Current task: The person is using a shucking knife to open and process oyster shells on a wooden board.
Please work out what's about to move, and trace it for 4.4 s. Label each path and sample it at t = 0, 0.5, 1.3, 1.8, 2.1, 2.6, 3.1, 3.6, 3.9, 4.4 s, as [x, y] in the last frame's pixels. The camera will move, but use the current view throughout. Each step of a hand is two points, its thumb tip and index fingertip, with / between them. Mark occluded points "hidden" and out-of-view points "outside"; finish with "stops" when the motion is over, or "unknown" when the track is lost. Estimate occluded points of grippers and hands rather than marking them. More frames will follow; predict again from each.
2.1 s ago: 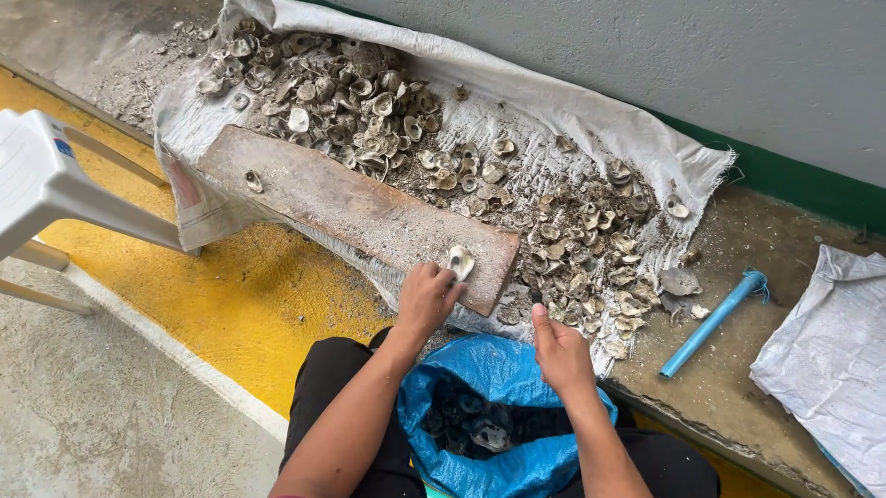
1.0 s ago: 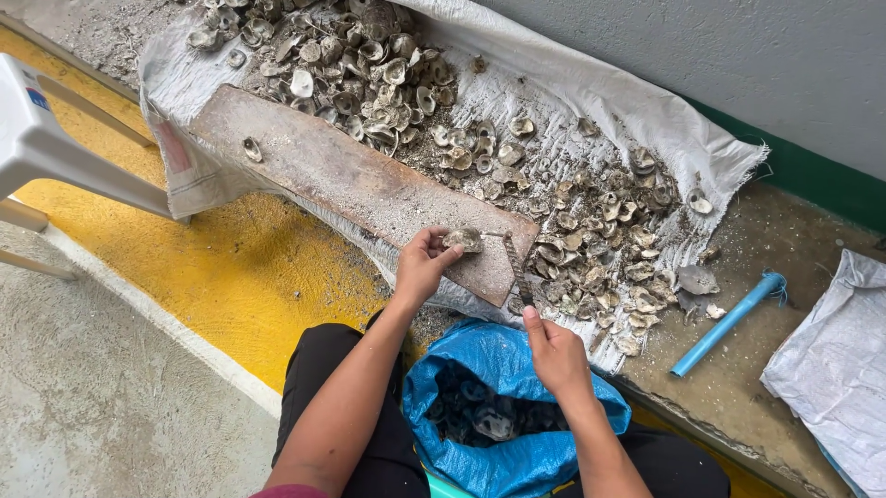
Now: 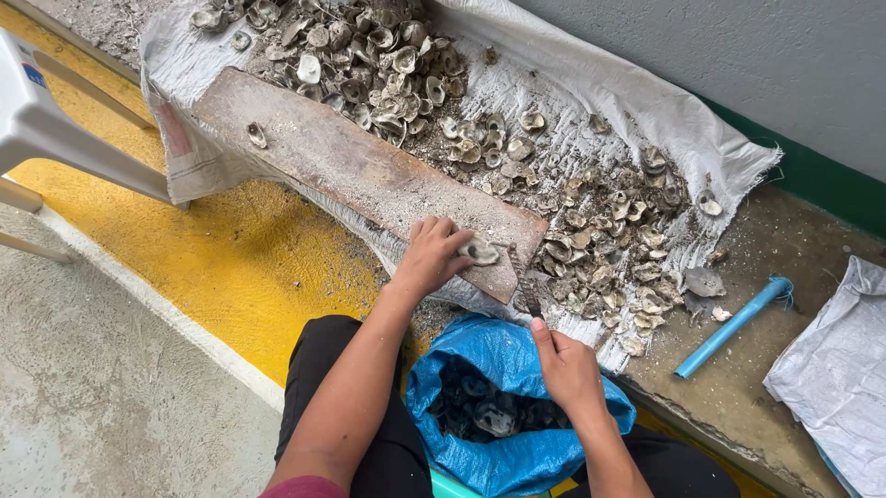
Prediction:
metal shucking tool with black grip: [527, 292] [529, 300] [547, 292] [531, 298] [570, 304] [583, 307] [554, 290] [529, 288] [580, 306] [561, 305]
larger oyster shell: [478, 253] [487, 247] [490, 242] [493, 242] [493, 241] [497, 243] [498, 241] [495, 235] [496, 241] [497, 243]
left hand: [472, 265]/[473, 235] [476, 244]/[469, 250] [481, 237]/[478, 248] stops
right hand: [536, 320]/[546, 361] [531, 328]/[543, 365] [544, 325]/[538, 369] [531, 326]/[543, 365] [555, 336]/[544, 366] [569, 335]/[552, 362] [547, 322]/[542, 361] [530, 324]/[542, 362] [563, 336]/[548, 362] [550, 330]/[544, 371]

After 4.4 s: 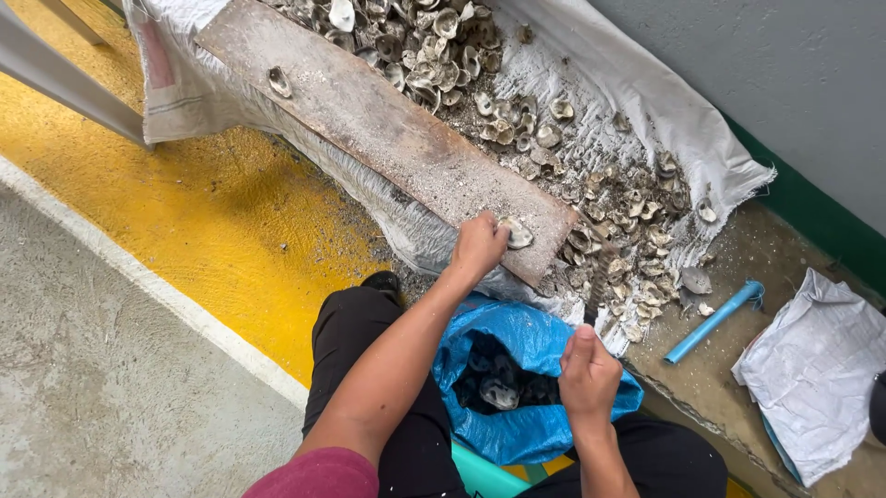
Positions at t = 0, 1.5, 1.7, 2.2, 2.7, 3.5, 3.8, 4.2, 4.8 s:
metal shucking tool with black grip: [592, 303] [592, 294] [618, 302] [601, 304] [581, 302] [548, 289] [572, 299] [587, 298] [564, 297]
larger oyster shell: [515, 234] [517, 226] [516, 230] [538, 229] [518, 235] [516, 232] [516, 232] [525, 219] [517, 237]
left hand: [506, 228]/[494, 234] [506, 222]/[496, 228] [504, 226]/[502, 237] [523, 229]/[518, 238] [507, 230]/[502, 240] [506, 226]/[500, 236] [505, 228]/[499, 240] [516, 226]/[504, 229] [523, 262]/[505, 231]
right hand: [585, 327]/[566, 363] [587, 321]/[565, 355] [614, 326]/[586, 356] [598, 331]/[572, 362] [578, 329]/[559, 365] [546, 317]/[544, 354] [564, 324]/[551, 357] [583, 324]/[560, 358] [565, 324]/[548, 361]

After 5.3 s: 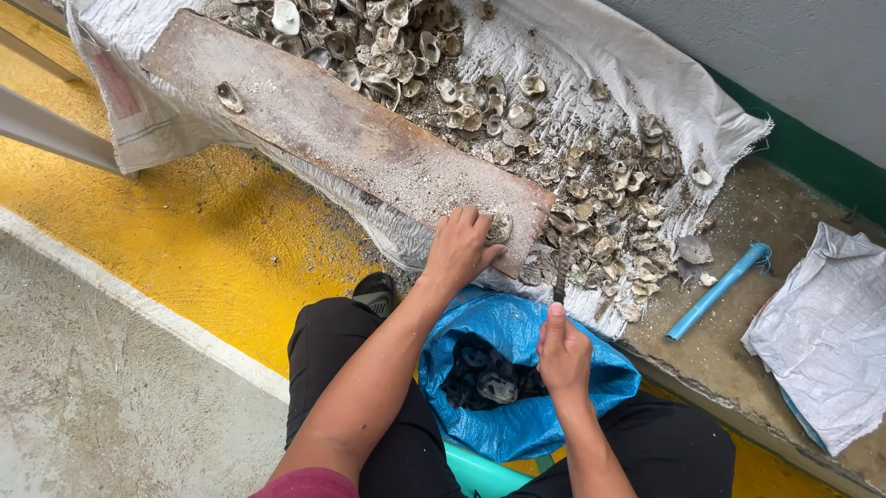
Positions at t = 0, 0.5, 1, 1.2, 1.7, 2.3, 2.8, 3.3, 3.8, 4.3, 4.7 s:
metal shucking tool with black grip: [561, 281] [558, 281] [600, 281] [596, 279] [610, 275] [676, 303] [721, 317] [701, 312] [701, 307] stops
larger oyster shell: [496, 227] [496, 227] [502, 225] [497, 223] [504, 256] hidden hidden hidden hidden hidden hidden
left hand: [501, 252]/[488, 225] [500, 251]/[485, 223] [511, 248]/[491, 212] [504, 242]/[483, 213] [477, 242]/[514, 259] [479, 374]/[459, 376] [518, 187]/[510, 187] [557, 189]/[543, 183] [544, 201]/[545, 179] [572, 188]/[567, 189] [572, 179]/[562, 180]
right hand: [558, 307]/[542, 347] [559, 308]/[541, 345] [599, 306]/[574, 340] [597, 305]/[573, 341] [613, 298]/[584, 332] [632, 314]/[636, 330] [693, 316]/[682, 341] [677, 316]/[669, 339] [675, 311]/[669, 335] stops

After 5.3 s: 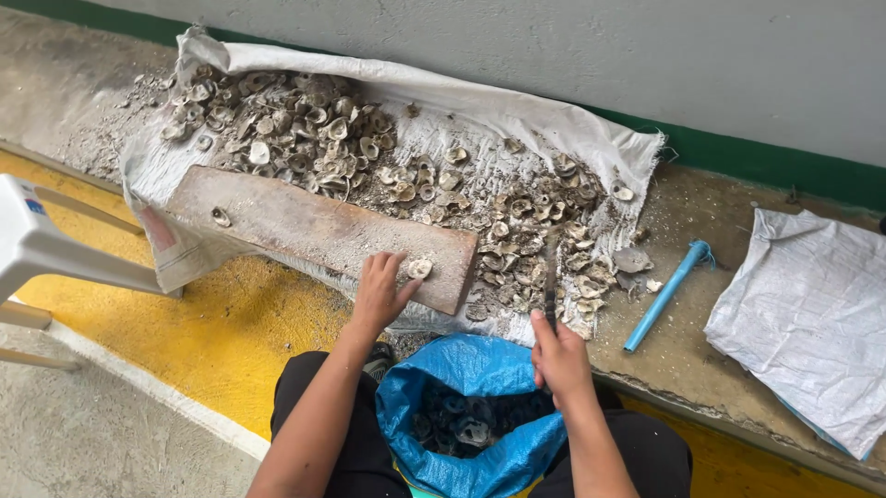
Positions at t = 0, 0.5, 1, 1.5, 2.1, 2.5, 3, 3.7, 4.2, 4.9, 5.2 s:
metal shucking tool with black grip: [550, 292] [470, 304] [465, 300] [474, 295] [483, 295] [478, 297] [488, 292] [509, 294] [496, 296] [475, 306] [503, 295]
small oyster shell: [419, 268] [428, 263] [433, 261] [440, 262] stops
left hand: [419, 282]/[403, 252] [431, 277]/[414, 263] [434, 275]/[421, 262] [432, 261]/[429, 259] [433, 261]/[431, 259] [434, 260]/[431, 263] stops
right hand: [537, 314]/[539, 347] [474, 327]/[495, 363] [467, 325]/[485, 360] [471, 320]/[481, 352] [479, 318]/[489, 354] [477, 321]/[494, 358] [481, 319]/[489, 354] [495, 323]/[497, 357] [483, 319]/[488, 353] [473, 329]/[491, 362] [490, 320]/[496, 356]

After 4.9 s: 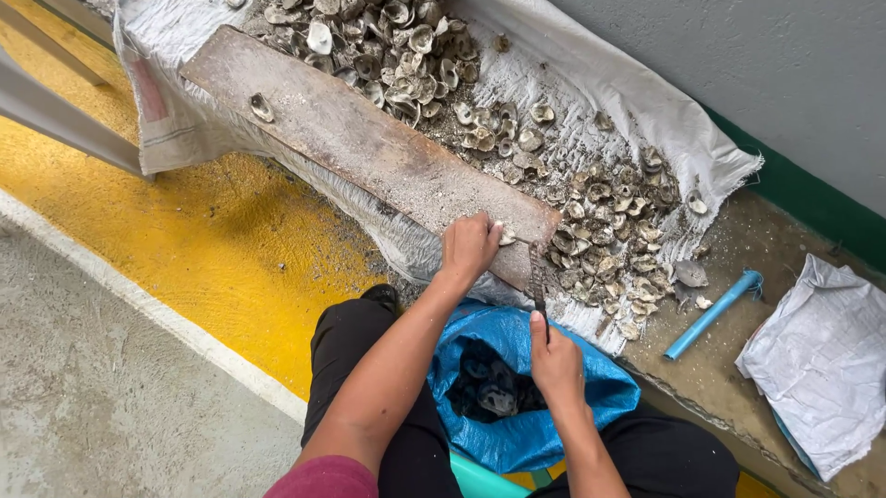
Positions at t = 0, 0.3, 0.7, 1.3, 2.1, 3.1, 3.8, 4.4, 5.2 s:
metal shucking tool with black grip: [537, 290] [589, 292] [545, 286] [562, 289] [536, 288] [592, 288] [535, 290] [527, 288] [569, 289]
small oyster shell: [505, 237] [506, 235] [506, 235] [505, 236] [503, 233] [516, 221] [497, 239] [495, 239] [508, 233]
right hand: [535, 316]/[540, 349] [578, 317]/[561, 349] [543, 315]/[547, 347] [558, 315]/[549, 349] [532, 315]/[538, 351] [590, 313]/[570, 348] [534, 315]/[534, 346] [526, 315]/[529, 346] [565, 317]/[547, 354]

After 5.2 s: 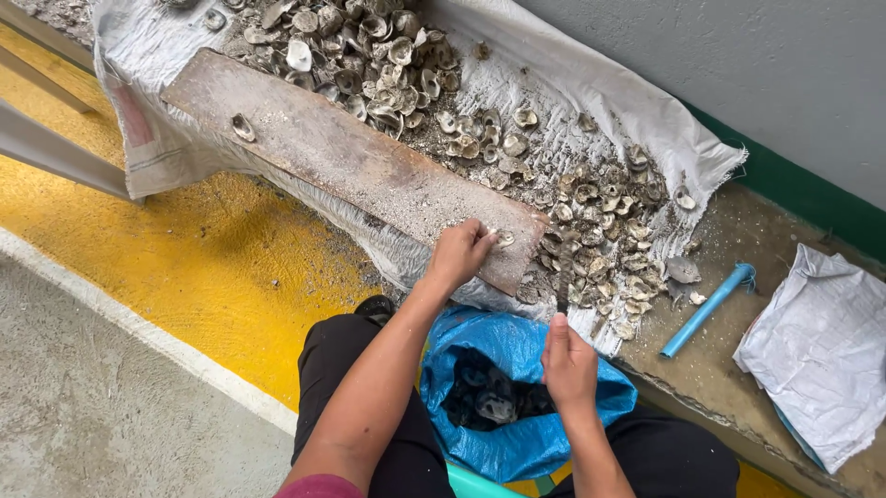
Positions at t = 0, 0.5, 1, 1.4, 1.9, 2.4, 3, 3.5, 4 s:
metal shucking tool with black grip: [563, 290] [565, 294] [593, 287] [681, 299] [712, 318] [707, 317] [696, 305] [704, 311] [706, 310]
left hand: [494, 237]/[482, 242] [493, 229]/[485, 236] [497, 231]/[492, 238] [500, 403]/[491, 394] [559, 202]/[554, 196] [557, 194]/[559, 186] [555, 171]/[555, 163] [604, 249]/[604, 222] [587, 245]/[589, 231]
right hand: [560, 318]/[546, 356] [564, 319]/[549, 359] [592, 314]/[572, 346] [681, 315]/[645, 343] [687, 315]/[678, 340] [680, 316]/[678, 336] [665, 312]/[662, 329] [674, 312]/[673, 334] [676, 312]/[676, 335]

